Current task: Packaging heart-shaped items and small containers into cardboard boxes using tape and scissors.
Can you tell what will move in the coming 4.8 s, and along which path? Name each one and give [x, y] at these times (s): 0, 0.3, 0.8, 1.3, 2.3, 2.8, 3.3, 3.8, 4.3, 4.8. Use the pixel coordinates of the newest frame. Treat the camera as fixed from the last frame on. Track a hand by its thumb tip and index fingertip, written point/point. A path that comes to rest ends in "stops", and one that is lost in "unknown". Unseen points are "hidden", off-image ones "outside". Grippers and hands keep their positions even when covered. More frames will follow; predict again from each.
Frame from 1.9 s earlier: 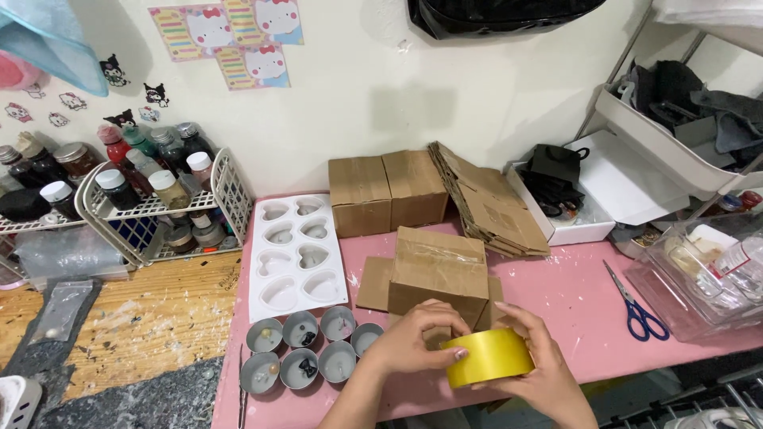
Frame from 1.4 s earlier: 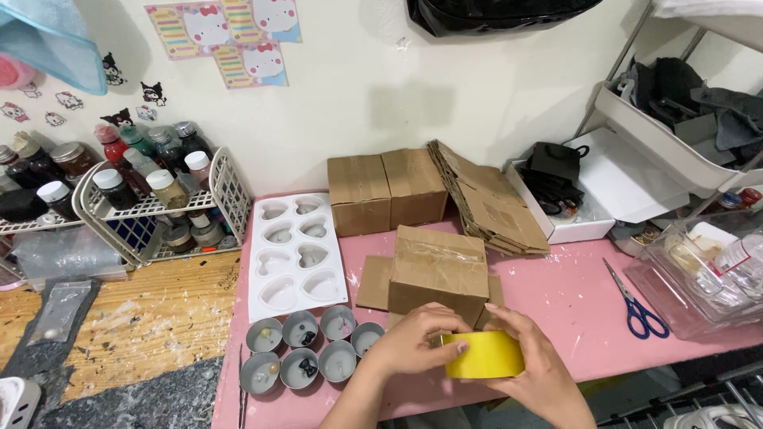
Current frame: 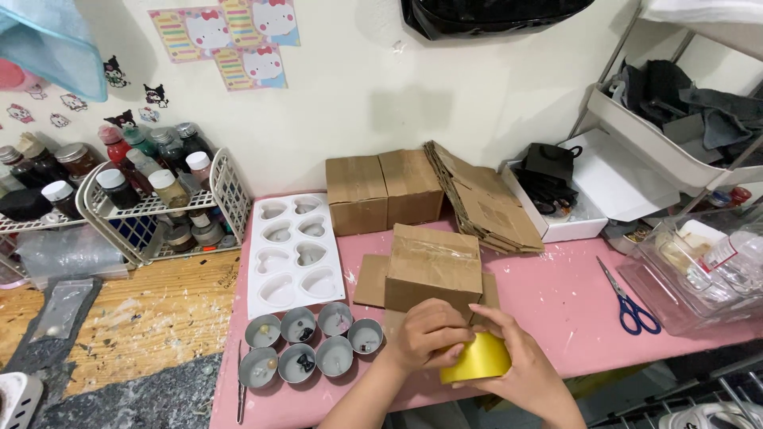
yellow packing tape roll: [476, 357] [475, 359] [473, 355] [470, 356] [469, 358] [466, 357] [467, 353] [474, 356] [486, 355] [498, 372]
left hand: [465, 345]/[468, 336] [467, 344]/[469, 334] [475, 348]/[447, 334] [466, 345]/[462, 338] [462, 337]/[452, 332] [465, 338]/[454, 335] [454, 329]/[448, 337] [463, 345]/[475, 330] [489, 336]/[487, 329] [518, 301]/[518, 297]
right hand: [459, 382]/[475, 306] [456, 388]/[471, 304] [466, 374]/[477, 306] [463, 377]/[469, 313] [463, 383]/[461, 311] [460, 376]/[466, 307] [455, 373]/[469, 307] [461, 375]/[473, 309] [479, 369]/[491, 314] [499, 359]/[515, 324]

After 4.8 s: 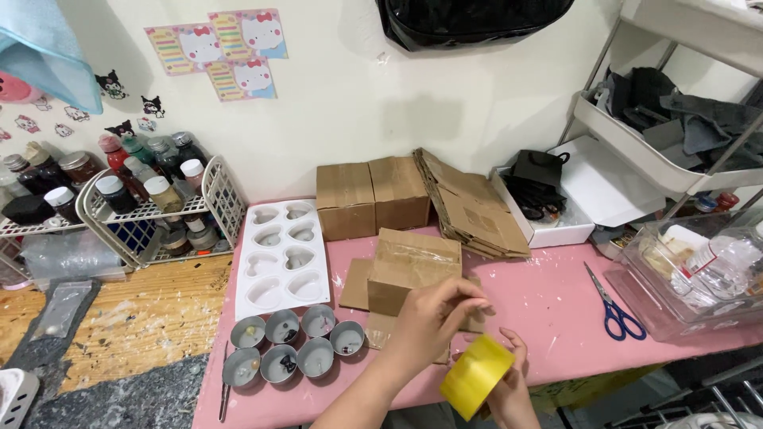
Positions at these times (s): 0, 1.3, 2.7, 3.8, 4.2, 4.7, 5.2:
yellow packing tape roll: [477, 375] [503, 345] [516, 318] [532, 302] [485, 305] [468, 297] [470, 295]
left hand: [478, 301]/[479, 298] [501, 263]/[500, 260] [379, 287]/[371, 280] [403, 297]/[398, 294] [351, 292]/[346, 290] [350, 284]/[344, 279] [437, 301]/[446, 288]
right hand: [478, 363]/[496, 328] [498, 345]/[497, 341] [501, 315]/[500, 299] [517, 306]/[518, 286] [465, 306]/[469, 285] [451, 297]/[458, 280] [453, 293]/[461, 275]

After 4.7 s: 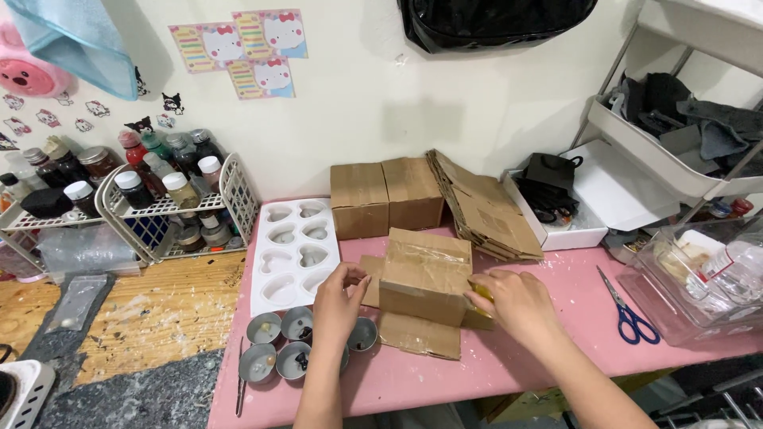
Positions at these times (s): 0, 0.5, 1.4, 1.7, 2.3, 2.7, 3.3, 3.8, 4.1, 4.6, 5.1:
yellow packing tape roll: [485, 296] [487, 293] [505, 291] [505, 286] [501, 294] [509, 299] [519, 293] [524, 281] [526, 284] [522, 293] [534, 281]
small cardboard box with loose flaps: [426, 278] [428, 275] [431, 277] [434, 277] [440, 279] [441, 278] [444, 278] [450, 277] [456, 289] stops
left hand: [366, 279]/[360, 274] [454, 298]/[462, 286] [456, 299]/[462, 287] [456, 297]/[462, 288] [471, 301]/[487, 286] [488, 306]/[491, 290] [489, 305]/[491, 291] [484, 304]/[489, 290] [506, 289]/[506, 259] [518, 293]/[522, 282] [514, 284]/[520, 274]
right hand: [468, 294]/[475, 278] [469, 291]/[477, 273] [501, 318]/[495, 273] [501, 309]/[496, 268] [494, 312]/[494, 269] [500, 322]/[505, 276] [524, 324]/[529, 287] [524, 316]/[527, 280] [523, 318]/[523, 282] [570, 309]/[588, 282] [632, 338]/[650, 339]

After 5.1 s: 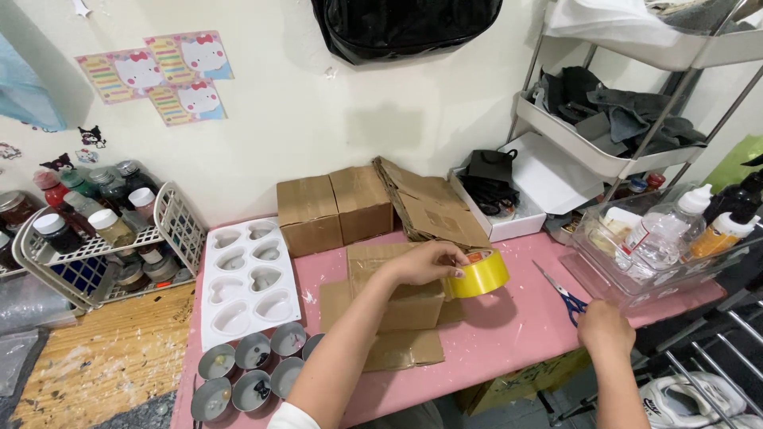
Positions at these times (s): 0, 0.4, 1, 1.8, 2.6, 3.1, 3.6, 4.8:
yellow packing tape roll: [478, 273] [479, 273] [479, 274] [478, 275] [477, 255] [466, 237] [460, 240] [454, 241]
blue-handled scissors: [566, 297] [515, 378] [470, 332] [472, 332] [484, 332] [502, 294] [501, 302] [501, 302]
left hand: [460, 278]/[465, 268] [460, 273]/[467, 264] [458, 272]/[466, 263] [458, 267]/[464, 262] [454, 251]/[461, 247] [443, 234]/[452, 231] [440, 234]/[447, 231] [435, 232]/[444, 232]
right hand: [574, 312]/[590, 311] [515, 403]/[526, 386] [469, 351]/[483, 353] [472, 352]/[487, 345] [486, 351]/[500, 340] [505, 308]/[501, 292] [431, 305]/[437, 276] [440, 303]/[440, 290]

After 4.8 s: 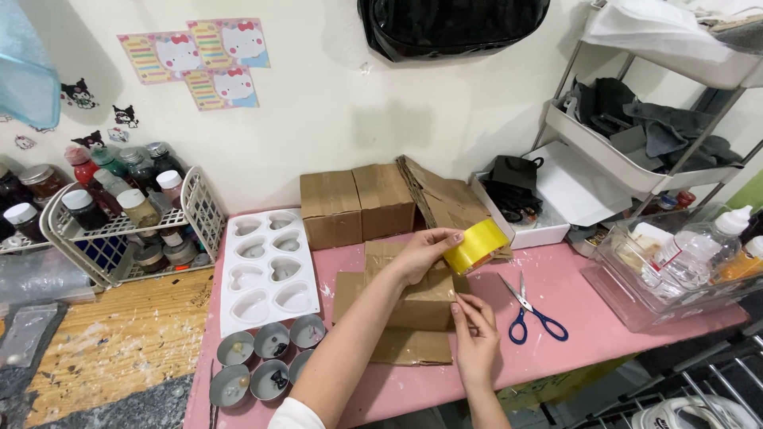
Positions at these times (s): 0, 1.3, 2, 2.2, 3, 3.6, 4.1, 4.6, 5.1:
yellow packing tape roll: [475, 245] [534, 281] stops
small cardboard box with loose flaps: [412, 296] [405, 284] [403, 280] [402, 281] [403, 282] [406, 278] stops
left hand: [458, 235]/[466, 236] [376, 308]/[357, 306] [353, 287]/[348, 282] [356, 284]/[352, 278] [385, 299]/[383, 278] [390, 281]/[349, 252] [383, 276]/[366, 254] stops
right hand: [458, 308]/[459, 295] [423, 303]/[418, 284] [403, 298]/[400, 282] [404, 298]/[402, 285] [415, 308]/[401, 290] [422, 299]/[419, 289] [434, 287]/[432, 267] [452, 280]/[452, 256] [448, 307]/[439, 293]

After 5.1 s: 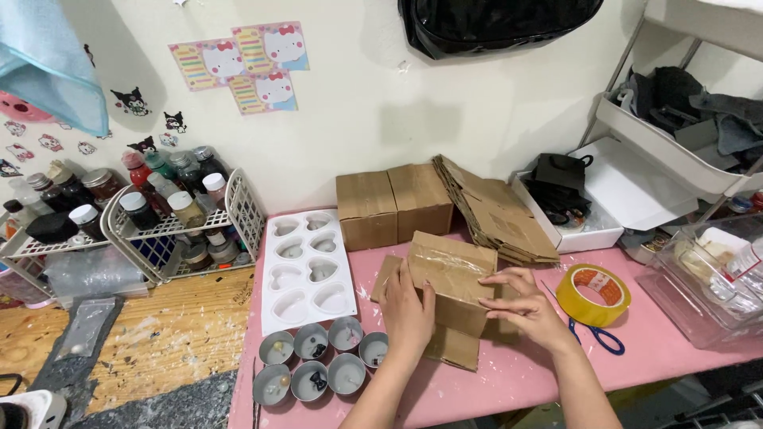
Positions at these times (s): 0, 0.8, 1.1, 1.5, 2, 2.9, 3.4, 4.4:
small cardboard box with loose flaps: [451, 284] [446, 285] [447, 283] [456, 284] [490, 303] [468, 298] [472, 300] [462, 320]
left hand: [426, 284]/[403, 258] [446, 287]/[399, 258] [439, 278]/[405, 248] [424, 266]/[398, 248] [432, 269]/[430, 253] [383, 259]/[392, 243] [470, 312]/[469, 299] [466, 379]/[442, 341]
right hand: [492, 318]/[482, 303] [480, 315]/[473, 304] [482, 306]/[470, 296] [487, 301]/[489, 279] [485, 359]/[561, 284] [461, 377]/[425, 355] [487, 275]/[483, 255] [453, 292]/[426, 253]

